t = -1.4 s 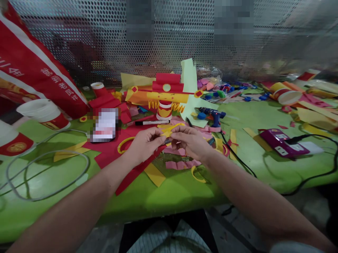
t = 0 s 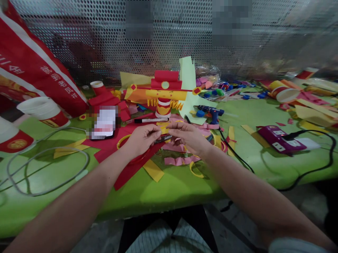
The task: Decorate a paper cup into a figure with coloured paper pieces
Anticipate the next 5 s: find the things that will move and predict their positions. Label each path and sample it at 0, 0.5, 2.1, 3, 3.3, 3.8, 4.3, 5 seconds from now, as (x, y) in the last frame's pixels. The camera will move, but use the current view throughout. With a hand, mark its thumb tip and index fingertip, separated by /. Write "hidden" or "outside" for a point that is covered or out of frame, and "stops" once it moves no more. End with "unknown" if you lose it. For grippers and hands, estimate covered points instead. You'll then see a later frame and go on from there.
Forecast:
scissors with red and yellow handles: (151, 144) (151, 144) (159, 127) (162, 130) stops
small yellow paper strip: (164, 128) (166, 128) (176, 124) (176, 126) stops
left hand: (160, 134)/(160, 139) (164, 135)/(163, 140) (150, 141)/(156, 122) (150, 144)/(159, 121) (149, 143)/(160, 122) (149, 143)/(159, 123) (150, 143)/(159, 124) (147, 142)/(158, 122)
right hand: (167, 132)/(167, 130) (167, 131)/(168, 131) (183, 117)/(185, 118) (179, 122)/(178, 123) stops

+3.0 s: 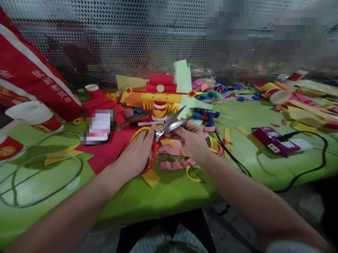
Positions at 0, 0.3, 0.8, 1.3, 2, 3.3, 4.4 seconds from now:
scissors with red and yellow handles: (158, 134) (158, 134) (158, 134) (158, 134) (158, 134) (156, 136) (147, 138)
small yellow paper strip: (171, 131) (172, 131) (171, 132) (171, 132) (171, 132) (172, 131) (175, 124)
left hand: (146, 148)/(155, 125) (145, 148)/(155, 126) (145, 147)/(155, 127) (146, 147)/(154, 128) (143, 146)/(154, 126) (140, 146)/(151, 128) (141, 146)/(144, 133)
right hand: (173, 127)/(173, 128) (174, 128)/(173, 128) (173, 128)/(173, 129) (174, 128)/(173, 126) (173, 129)/(174, 128) (174, 132)/(170, 131) (179, 119)/(184, 121)

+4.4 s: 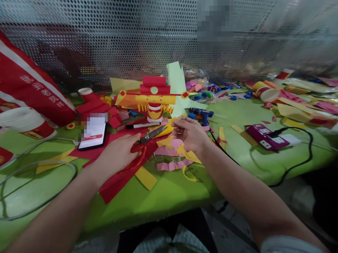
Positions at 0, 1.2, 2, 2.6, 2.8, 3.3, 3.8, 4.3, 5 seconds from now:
scissors with red and yellow handles: (143, 141) (149, 144) stops
small yellow paper strip: (170, 125) (173, 119) (174, 116) (173, 114) (173, 114) (173, 113) (172, 110) stops
left hand: (137, 149)/(140, 135) (167, 121)/(168, 122) (169, 120)/(170, 118) (167, 120)/(171, 112) (167, 120)/(171, 113) (166, 119)/(169, 111) (166, 118)/(169, 107) stops
right hand: (174, 121)/(178, 122) (179, 113)/(183, 111) (178, 113)/(183, 113) (175, 113)/(179, 111) (174, 112)/(179, 111) (176, 110)/(180, 110) (174, 110)/(178, 111) (173, 109)/(177, 111) (171, 110)/(174, 110)

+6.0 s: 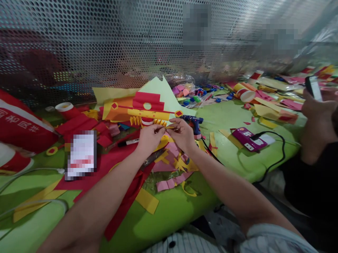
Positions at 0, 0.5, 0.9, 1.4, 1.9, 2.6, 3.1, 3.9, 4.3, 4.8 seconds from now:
left hand: (163, 130)/(166, 132) (164, 130)/(166, 134) (165, 130)/(167, 132) (165, 129)/(167, 131) (162, 130)/(165, 127) (160, 132)/(163, 125) (161, 132)/(164, 126) (170, 128)/(167, 127) (172, 127)/(167, 129) (171, 126)/(163, 129)
right hand: (166, 130)/(169, 123) (167, 131)/(168, 123) (166, 130)/(170, 122) (165, 129)/(171, 122) (169, 128)/(170, 129) (167, 128)/(167, 127) (167, 128)/(164, 127) stops

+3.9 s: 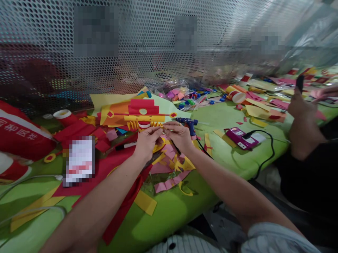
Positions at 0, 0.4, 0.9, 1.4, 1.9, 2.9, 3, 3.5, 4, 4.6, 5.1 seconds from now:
blue hot glue gun: (187, 122) (187, 122) (187, 122) (188, 122) (203, 114) (191, 126) (190, 126) stops
left hand: (165, 131)/(163, 130) (167, 130)/(162, 132) (166, 129)/(159, 132) (168, 133)/(164, 136) (168, 134)/(165, 136) (160, 130)/(156, 130) stops
right hand: (163, 130)/(161, 129) (167, 132)/(161, 131) (167, 135)/(159, 132) (185, 128)/(191, 130) (196, 120)/(199, 121) (184, 134)/(188, 141) (183, 135)/(187, 141) stops

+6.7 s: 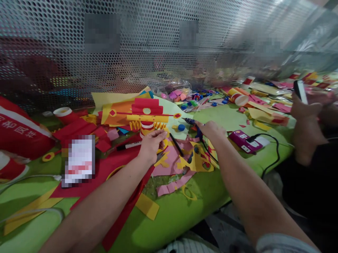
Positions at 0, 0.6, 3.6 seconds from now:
right hand: (196, 122)/(202, 129) (164, 135)/(169, 134) (168, 130)/(163, 130)

